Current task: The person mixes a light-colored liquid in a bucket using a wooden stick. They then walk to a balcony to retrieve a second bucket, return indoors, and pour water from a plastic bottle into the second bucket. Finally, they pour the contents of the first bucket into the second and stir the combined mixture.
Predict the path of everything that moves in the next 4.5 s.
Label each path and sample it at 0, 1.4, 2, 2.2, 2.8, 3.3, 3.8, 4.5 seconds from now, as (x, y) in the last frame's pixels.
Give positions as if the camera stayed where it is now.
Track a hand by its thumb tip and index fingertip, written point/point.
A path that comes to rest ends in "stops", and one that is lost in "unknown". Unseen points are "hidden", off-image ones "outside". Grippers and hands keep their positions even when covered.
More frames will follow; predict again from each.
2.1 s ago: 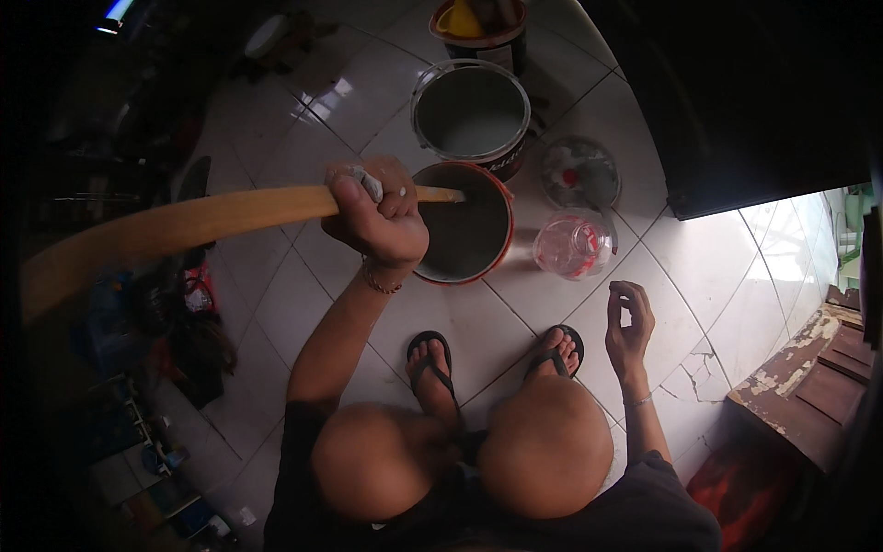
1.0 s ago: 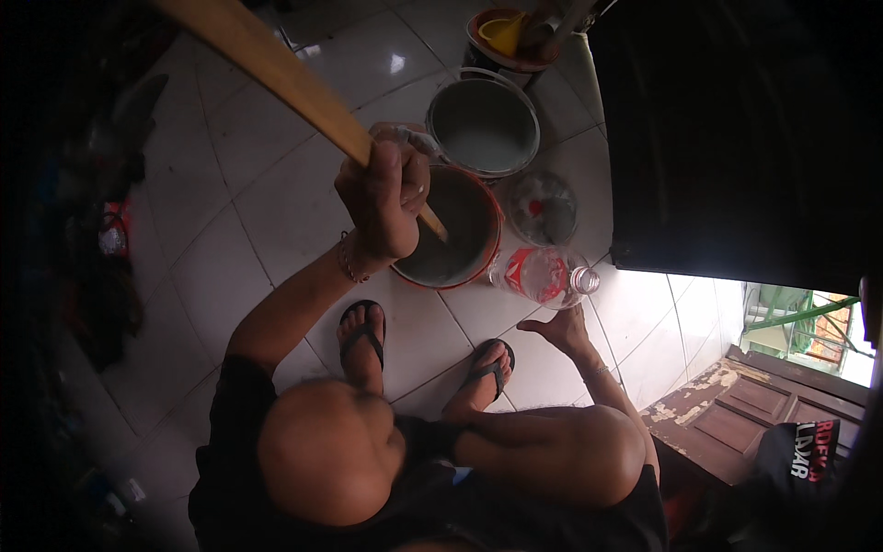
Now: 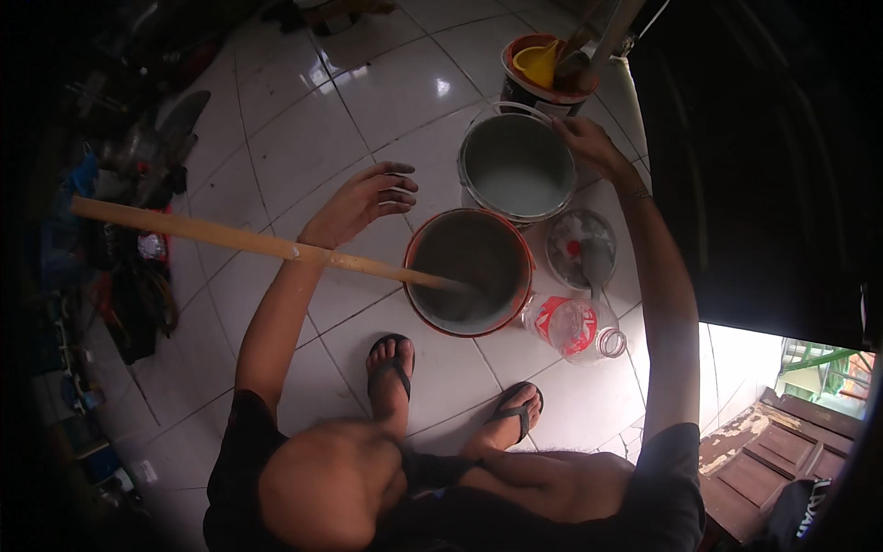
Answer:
black paint bucket with white rim: (516, 168) (513, 139) (514, 143) (511, 149) (500, 158) stops
left hand: (392, 174)/(411, 174) (471, 139)/(458, 113) (458, 139)/(447, 103) (454, 143)/(442, 105) (441, 154)/(430, 117) (445, 149)/(435, 116) (443, 143)/(435, 113) (442, 143)/(434, 112)
right hand: (548, 120)/(552, 128) (566, 138)/(574, 142) (563, 182)/(588, 150) (557, 191)/(588, 158) (549, 210)/(581, 169) stops

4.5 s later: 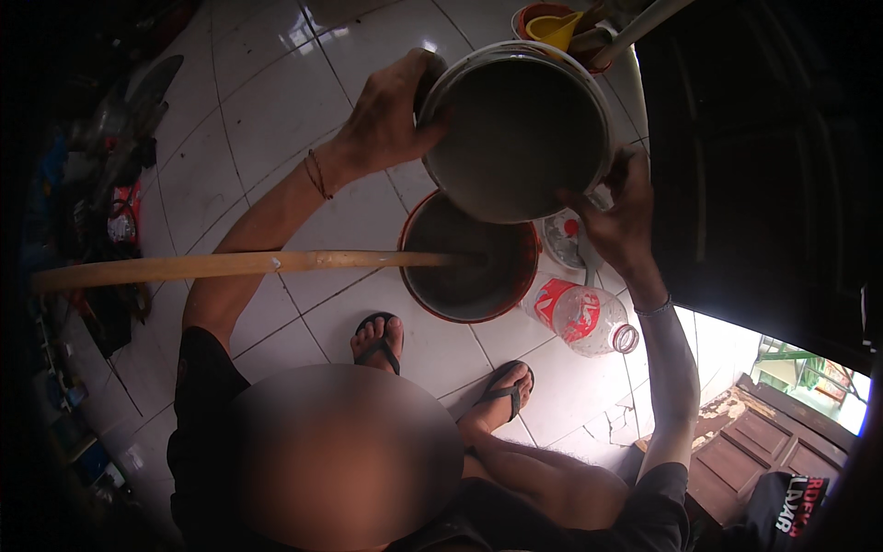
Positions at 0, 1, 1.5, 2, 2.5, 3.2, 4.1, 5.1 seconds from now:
left hand: (448, 109)/(442, 75) (493, 90)/(459, 70) (484, 89)/(455, 71) (466, 113)/(458, 78) (462, 119)/(453, 86) (466, 119)/(451, 95) (465, 79)/(463, 86) (284, 261)/(297, 248)
right hand: (557, 192)/(599, 156) (574, 158)/(593, 126) (571, 155)/(590, 126) (562, 154)/(581, 124) (554, 158)/(573, 129) (551, 157)/(565, 134) (562, 138)/(569, 128) (529, 201)/(508, 194)

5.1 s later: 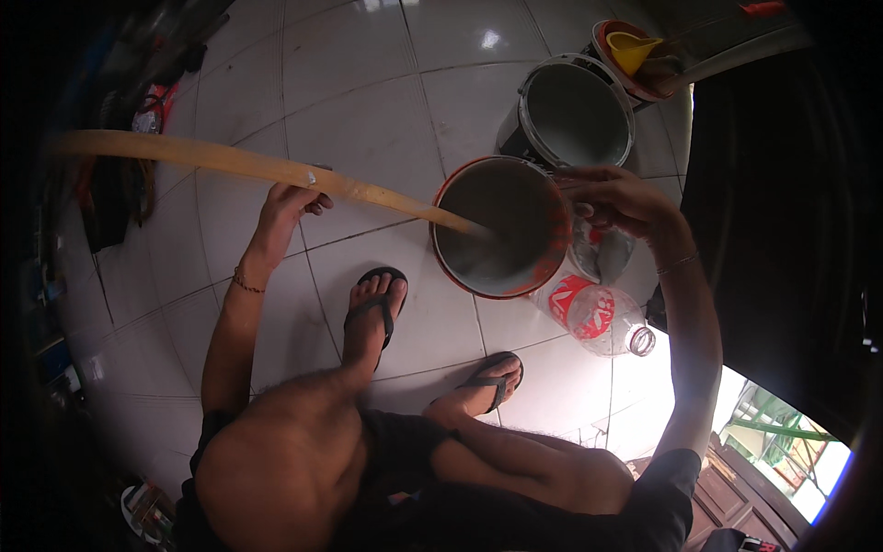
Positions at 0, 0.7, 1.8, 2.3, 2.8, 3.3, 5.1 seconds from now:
long wooden stick: (283, 171) (283, 171) (283, 171) (283, 171) (283, 171) (283, 171) (468, 106)
left hand: (311, 184)/(327, 177) (304, 198)/(322, 193) (325, 215)/(351, 193) (313, 218)/(342, 194) (327, 216)/(359, 192) (330, 228)/(359, 198) (489, 129)/(500, 107)
right hand: (573, 191)/(552, 181) (621, 198)/(603, 147) (550, 137)/(517, 124) (665, 169)/(630, 125) (639, 212)/(639, 167) (637, 174)/(632, 134) (583, 335)/(618, 278)

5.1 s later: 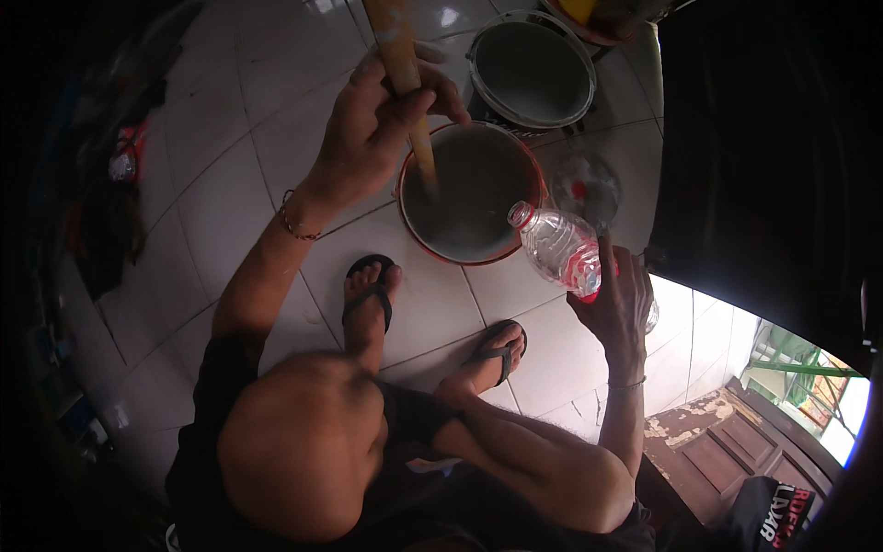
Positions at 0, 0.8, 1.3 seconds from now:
clear plastic bottle with red label: (579, 265) (596, 267) (601, 268)
right hand: (579, 289)/(604, 224) (594, 290)/(606, 224) (600, 291)/(611, 226)

